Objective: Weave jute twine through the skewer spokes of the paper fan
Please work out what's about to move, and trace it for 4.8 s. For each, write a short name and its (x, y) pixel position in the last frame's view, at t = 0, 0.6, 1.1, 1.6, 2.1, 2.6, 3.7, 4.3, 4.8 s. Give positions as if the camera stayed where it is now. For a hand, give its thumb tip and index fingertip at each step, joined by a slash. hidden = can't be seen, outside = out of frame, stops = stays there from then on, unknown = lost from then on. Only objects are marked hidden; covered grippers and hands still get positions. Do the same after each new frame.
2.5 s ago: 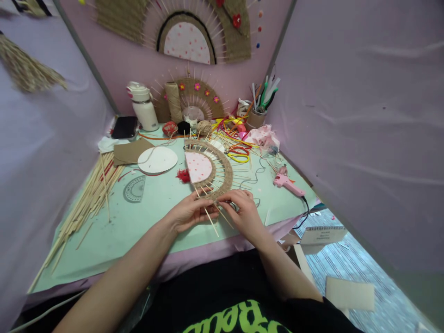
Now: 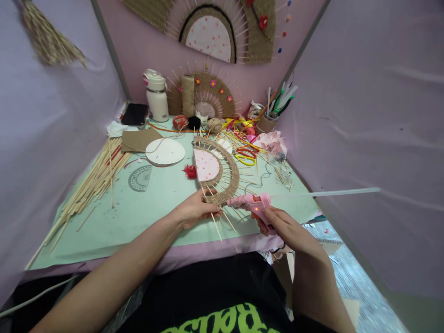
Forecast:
pink hot glue gun: (255, 204) (255, 205) (255, 205) (255, 204) (261, 203) (300, 192) (295, 196) stops
left hand: (224, 208)/(218, 192) (223, 208)/(217, 193) (223, 208)/(217, 193) (223, 208)/(217, 193) (223, 208)/(217, 192) (223, 207)/(217, 192) (221, 196)/(220, 195) (222, 200)/(221, 196) (225, 203)/(220, 202)
right hand: (262, 208)/(264, 231) (262, 207)/(264, 231) (261, 206)/(264, 230) (260, 206)/(264, 231) (266, 205)/(269, 230) (297, 193)/(300, 197) (231, 203)/(227, 204) (225, 202)/(223, 204) (225, 202)/(222, 204)

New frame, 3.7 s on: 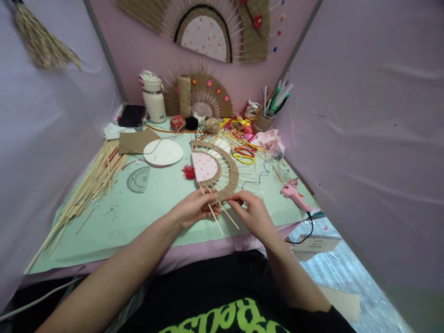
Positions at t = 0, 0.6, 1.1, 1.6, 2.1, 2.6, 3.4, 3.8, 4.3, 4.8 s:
strand of gray twine: (253, 184) (252, 184) (253, 185) (254, 185) (255, 186) (255, 186) (251, 196) (249, 192) (248, 198) (254, 205)
left hand: (219, 195)/(218, 194) (221, 199)/(220, 196) (224, 202)/(219, 201) (223, 204)/(217, 204) (221, 204)/(216, 203) (225, 203)/(217, 202) (221, 200)/(212, 198) (210, 175)/(215, 188) (216, 185)/(215, 188) (206, 178)/(212, 186)
right hand: (230, 201)/(226, 203) (224, 201)/(222, 203) (224, 201)/(221, 203) (227, 199)/(226, 202) (227, 201)/(226, 204) (226, 201)/(226, 204) (266, 199)/(258, 197) (259, 203)/(254, 190) (249, 202)/(249, 204) (257, 209)/(258, 213)

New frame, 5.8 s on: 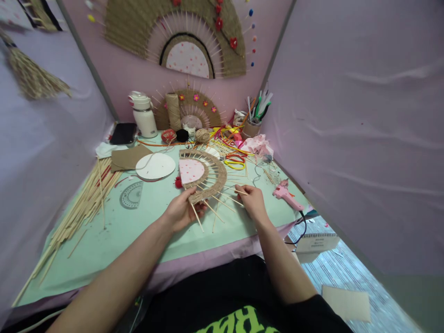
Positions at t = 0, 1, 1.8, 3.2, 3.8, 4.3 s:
strand of gray twine: (239, 193) (239, 206) (247, 207) (245, 201) (254, 192) (251, 202)
left hand: (196, 189)/(205, 195) (192, 178)/(198, 176) (186, 180)/(202, 179) (186, 179)/(207, 184) (178, 174)/(200, 176) (179, 174)/(200, 177)
right hand: (235, 184)/(236, 196) (244, 184)/(241, 187) (246, 197)/(248, 204) (239, 190)/(240, 195) (252, 191)/(252, 200) (262, 194)/(261, 194)

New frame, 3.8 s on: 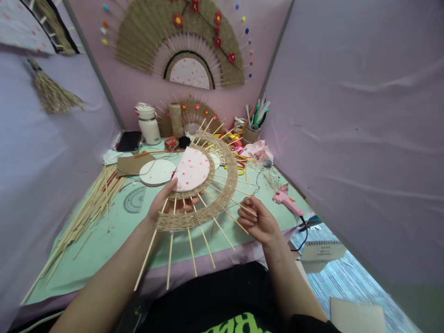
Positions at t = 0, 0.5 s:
strand of gray twine: (251, 196) (249, 206)
right hand: (249, 196)/(249, 205) (260, 198)/(259, 199)

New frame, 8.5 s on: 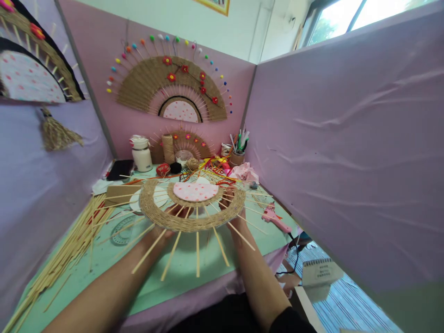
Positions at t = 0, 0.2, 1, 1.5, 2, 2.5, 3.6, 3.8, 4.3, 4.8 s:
semicircular paper and jute fan with skewer spokes: (195, 203) (184, 195) (155, 170) (154, 169) (153, 167) (163, 170) (180, 184) (181, 184) (173, 179) (166, 178)
strand of gray twine: (255, 202) (246, 201) (206, 206) (216, 200) (215, 200) (214, 211) (223, 214) (225, 215) (218, 212) (216, 214)
left hand: (177, 204)/(180, 195) (179, 202)/(182, 192) (163, 186)/(154, 178) (159, 185)/(151, 176) (157, 183)/(148, 176) (165, 187)/(161, 179) (191, 203)/(198, 191) (190, 205)/(199, 197) (181, 202)/(189, 193) (179, 200)/(184, 193)
right hand: (227, 190)/(228, 189) (215, 198)/(219, 195) (207, 204)/(206, 208) (227, 204)/(225, 204) (221, 210)/(220, 210) (199, 221)/(195, 224) (200, 224)/(198, 227) (204, 222)/(201, 225) (224, 210)/(228, 218) (225, 212)/(227, 216)

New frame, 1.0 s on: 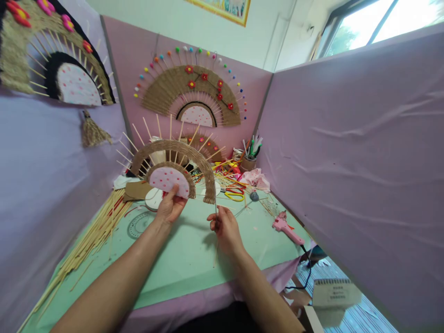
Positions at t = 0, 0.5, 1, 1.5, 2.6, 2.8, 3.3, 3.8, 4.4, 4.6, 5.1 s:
semicircular paper and jute fan with skewer spokes: (172, 169) (171, 168) (170, 167) (179, 170) (194, 185) (196, 185) (188, 179) (181, 178) (201, 188) (197, 186) (192, 185)
strand of gray twine: (218, 208) (228, 203) (227, 202) (225, 214) (235, 218) (236, 218) (230, 215) (228, 217) (240, 214) (233, 219) (230, 217)
left hand: (178, 185)/(170, 176) (174, 184)/(168, 175) (173, 182)/(165, 174) (180, 186)/(176, 178) (204, 204)/(211, 193) (203, 205)/(212, 198) (194, 201)/(202, 193) (192, 199)/(197, 194) (201, 208)/(211, 201) (198, 205)/(207, 198) (195, 200)/(201, 193)
right hand: (220, 205)/(218, 209) (238, 208)/(237, 208) (232, 213)/(231, 213) (210, 222)/(206, 225) (212, 225)/(209, 227) (215, 224)/(212, 227) (235, 214)/(238, 222) (237, 215)/(238, 220) (222, 216)/(222, 222) (224, 215)/(223, 221) (220, 228)/(220, 211)

